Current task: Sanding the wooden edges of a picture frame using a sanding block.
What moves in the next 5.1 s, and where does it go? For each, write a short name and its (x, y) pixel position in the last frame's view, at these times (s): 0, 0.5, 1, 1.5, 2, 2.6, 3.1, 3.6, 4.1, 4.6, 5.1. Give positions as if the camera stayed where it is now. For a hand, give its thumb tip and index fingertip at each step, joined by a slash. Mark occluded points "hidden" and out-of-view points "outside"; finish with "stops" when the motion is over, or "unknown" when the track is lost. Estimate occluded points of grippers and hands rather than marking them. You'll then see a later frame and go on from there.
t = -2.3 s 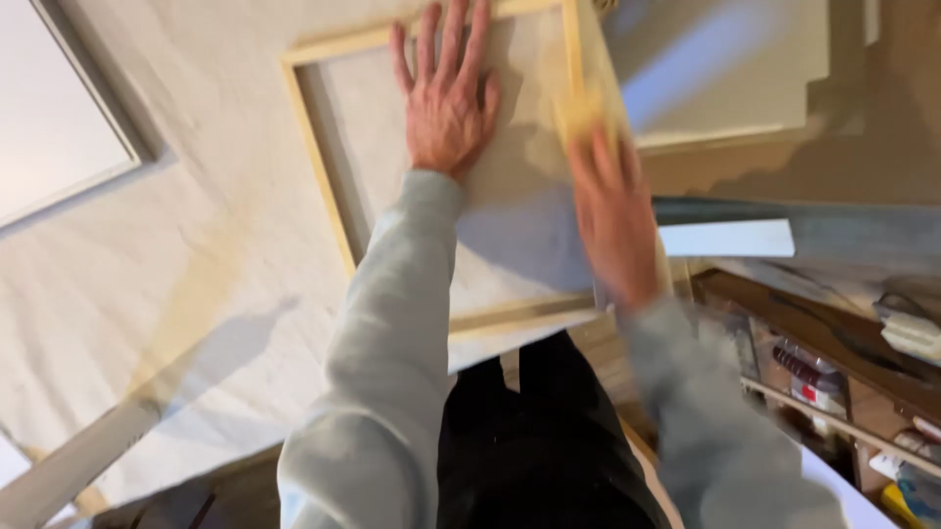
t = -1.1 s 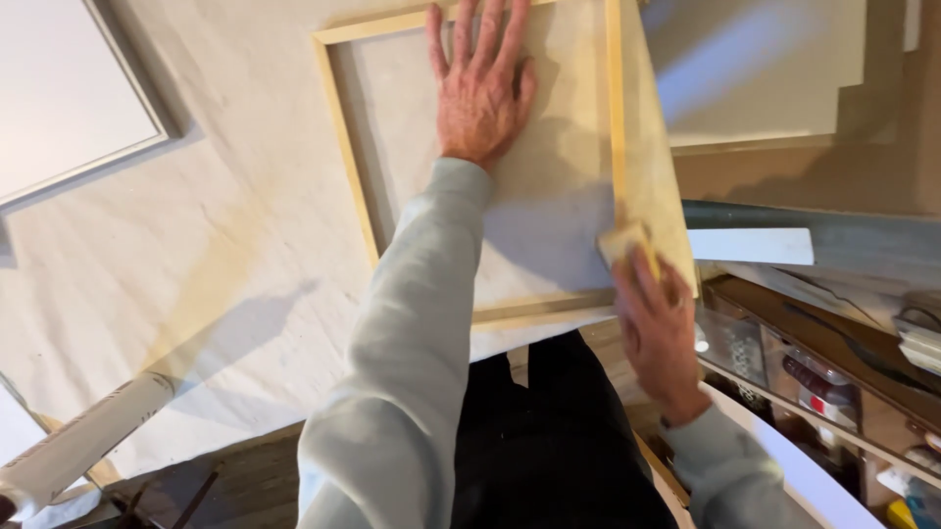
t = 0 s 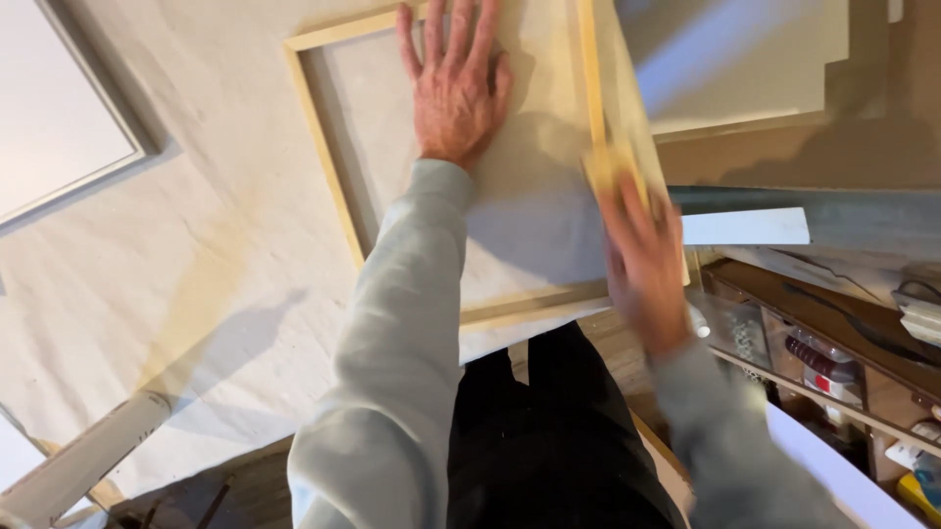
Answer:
light wooden picture frame: (470, 162) (468, 158) (464, 162) (463, 159) (460, 160) (452, 154) (451, 150) (450, 152) (455, 151) (458, 154) (455, 142)
wooden sanding block: (615, 178) (612, 206) (607, 224) (606, 228) (596, 249) (597, 192) (598, 225) (598, 246) (590, 162) (595, 148) (593, 138)
left hand: (502, 57)/outside (500, 50)/outside (494, 59)/(484, 2) (494, 58)/outside (491, 59)/outside (488, 45)/outside (480, 44)/outside (477, 47)/outside (485, 46)/outside (489, 45)/outside (487, 34)/outside
right hand: (615, 236)/(604, 192) (608, 255)/(597, 216) (604, 275)/(591, 237) (597, 272)/(586, 235) (594, 297)/(582, 256) (597, 245)/(585, 203) (598, 278)/(585, 242) (599, 297)/(585, 262) (575, 217)/(569, 169) (590, 216)/(584, 163) (589, 207)/(583, 157)

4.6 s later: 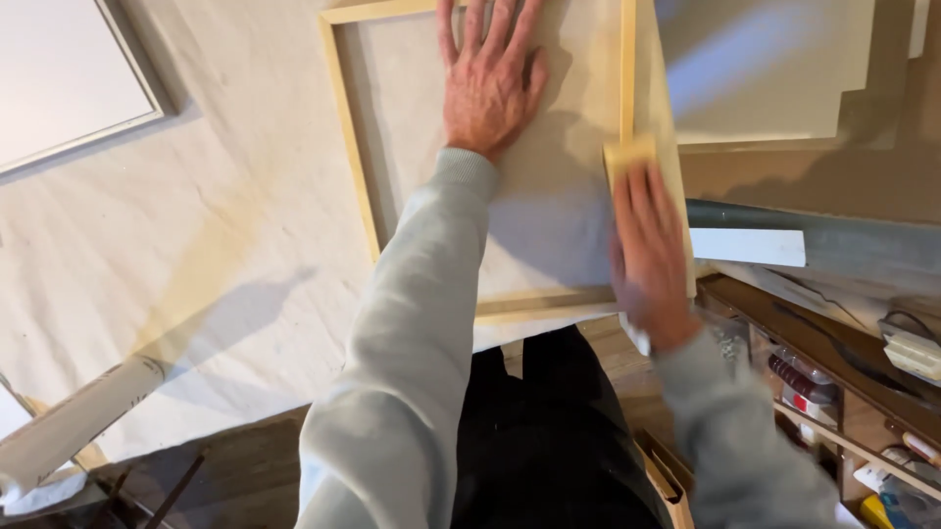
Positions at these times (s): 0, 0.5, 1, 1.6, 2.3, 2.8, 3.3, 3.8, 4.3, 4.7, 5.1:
light wooden picture frame: (493, 156) (493, 146) (492, 148) (488, 146) (484, 143) (488, 155) (482, 148) (478, 153) stops
wooden sanding block: (632, 165) (631, 154) (629, 160) (632, 25) (620, 86) (615, 125) (612, 216) (609, 243) (611, 252) (620, 115) (610, 16)
left hand: (537, 52)/outside (537, 41)/outside (536, 42)/outside (534, 42)/outside (523, 38)/outside (526, 52)/outside (527, 43)/outside (520, 48)/outside stops
right hand: (618, 230)/(620, 177) (618, 220)/(620, 172) (621, 224)/(620, 175) (620, 100)/(626, 43) (617, 142)/(618, 92) (610, 193)/(606, 145) (608, 273)/(604, 232) (607, 295)/(602, 261) (605, 299)/(600, 264) (612, 182)/(604, 128) (608, 96)/(603, 37)

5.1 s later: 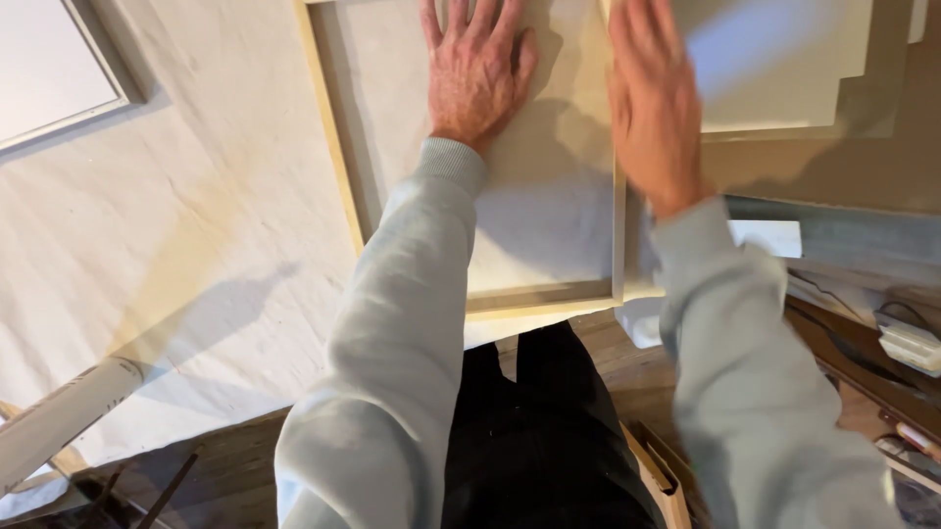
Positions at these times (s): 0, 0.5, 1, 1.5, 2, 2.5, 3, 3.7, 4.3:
light wooden picture frame: (476, 147) (470, 163) (433, 184) (433, 184) (494, 180) (489, 186) (497, 157) (464, 134) (469, 123)
wooden sanding block: (620, 12) (608, 21) (724, 379) (735, 363) (789, 411) (842, 430) (808, 250) (657, 236) (667, 110)
left hand: (524, 40)/outside (524, 57)/outside (518, 421)/(535, 402) (628, 371)/(655, 306) (658, 150)/(717, 46) (663, 214)/(695, 219) (607, 20)/outside (543, 19)/outside (545, 28)/outside
right hand: (618, 94)/(614, 33) (615, 79)/(610, 30) (733, 363)/(764, 347) (717, 381)/(744, 359) (785, 404)/(819, 376) (835, 418)/(882, 389) (763, 295)/(801, 246) (651, 284)/(648, 240) (657, 188)/(659, 131)

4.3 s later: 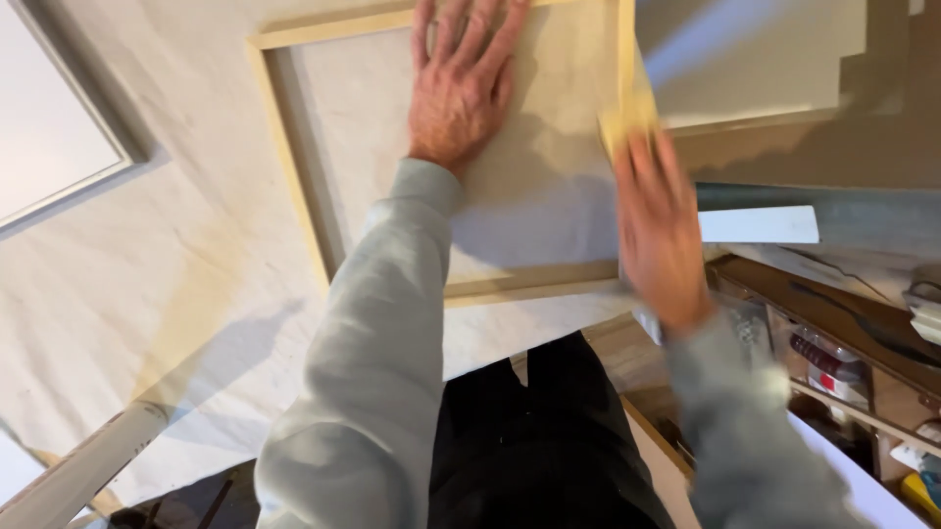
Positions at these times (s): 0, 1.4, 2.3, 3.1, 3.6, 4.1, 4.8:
wooden sanding block: (629, 129) (626, 252) (625, 167) (627, 61) (630, 107) (623, 168) (625, 64)
left hand: (507, 65)/outside (498, 76)/(509, 23) (496, 67)/(510, 11) (501, 71)/(516, 13) (504, 72)/(519, 5) (496, 71)/(511, 4) (500, 69)/(509, 16)
right hand: (630, 202)/(623, 150) (620, 307)/(610, 267) (624, 236)/(612, 188) (621, 149)/(613, 90) (623, 171)/(620, 114) (614, 207)/(612, 159) (624, 174)/(610, 119)

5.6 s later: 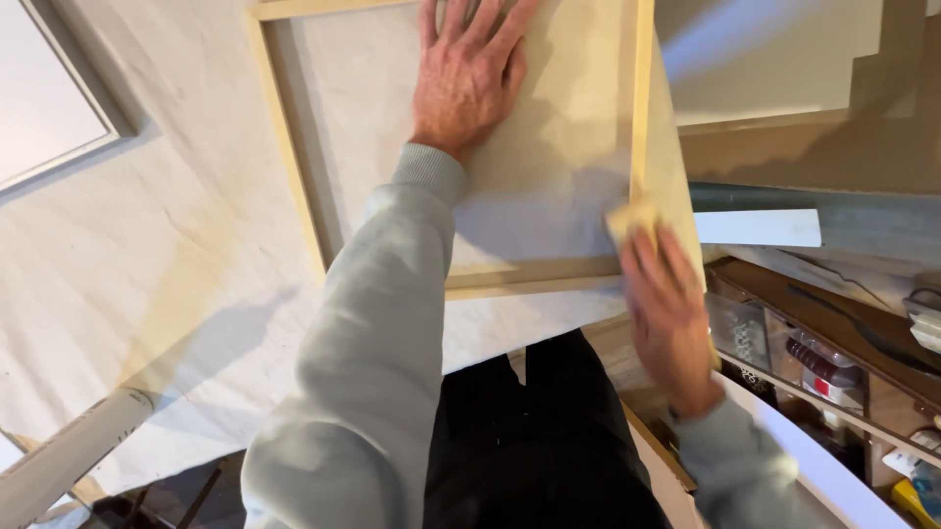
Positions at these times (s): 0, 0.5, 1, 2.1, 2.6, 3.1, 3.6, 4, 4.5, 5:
light wooden picture frame: (463, 140) (465, 143) (465, 147) (553, 164) (557, 179) (521, 156) (516, 103) (511, 103) (499, 88) (500, 95)
wooden sanding block: (635, 226) (636, 248) (631, 260) (825, 361) (858, 362) (869, 311) outside (676, 203) (663, 167) (652, 150)
left hand: (514, 46)/outside (515, 50)/outside (515, 52)/outside (681, 138)/(747, 52) (661, 334)/(715, 253) (486, 10)/(475, 6) (523, 14)/outside outside outside outside
right hand: (634, 274)/(625, 235) (635, 283)/(627, 244) (628, 296)/(621, 259) (813, 357)/(846, 326) (843, 370)/(880, 338) (848, 313)/(892, 273) (695, 39)/outside (651, 253)/(665, 205) (650, 228)/(657, 170) (647, 195)/(646, 136)

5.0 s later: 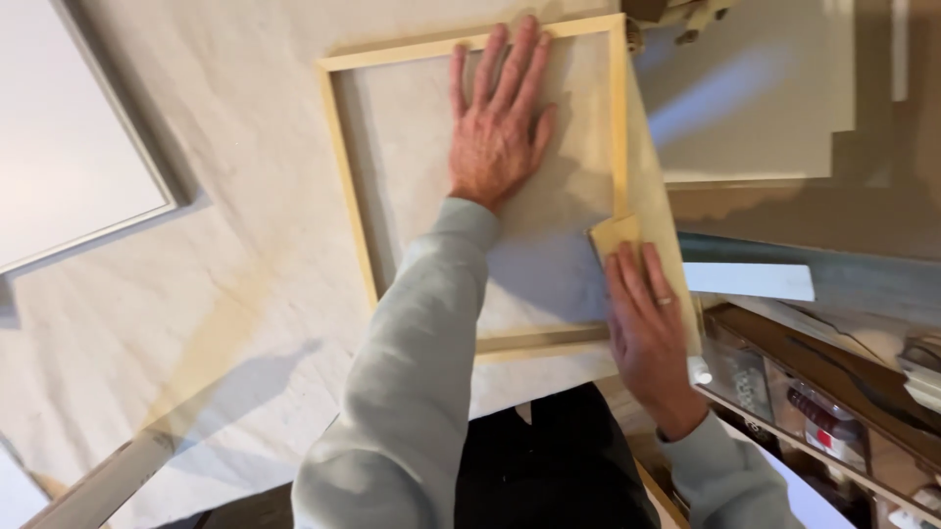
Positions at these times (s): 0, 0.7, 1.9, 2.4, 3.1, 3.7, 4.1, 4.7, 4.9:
light wooden picture frame: (488, 191) (488, 195) (487, 203) (478, 198) (481, 199) (480, 191) (480, 195) stops
wooden sanding block: (617, 242) (623, 71) (616, 282) (617, 70) (617, 59) (618, 217) (613, 279) (608, 318) (609, 96)
left hand: (551, 112)/(542, 35) (557, 120)/(549, 46) (552, 120)/(540, 48) (548, 121)/(535, 44) (551, 118)/(540, 38) (546, 112)/(532, 33) (541, 117)/(528, 42) (538, 120)/(525, 52) (541, 113)/(525, 59)
right hand: (615, 279)/(611, 231) (615, 167)/(612, 111) (610, 310)/(607, 270) (605, 172)/(608, 117) (609, 152)/(611, 94) (609, 257)/(608, 209) (609, 330)/(607, 286) (608, 347)/(601, 308) (611, 193)/(599, 143)

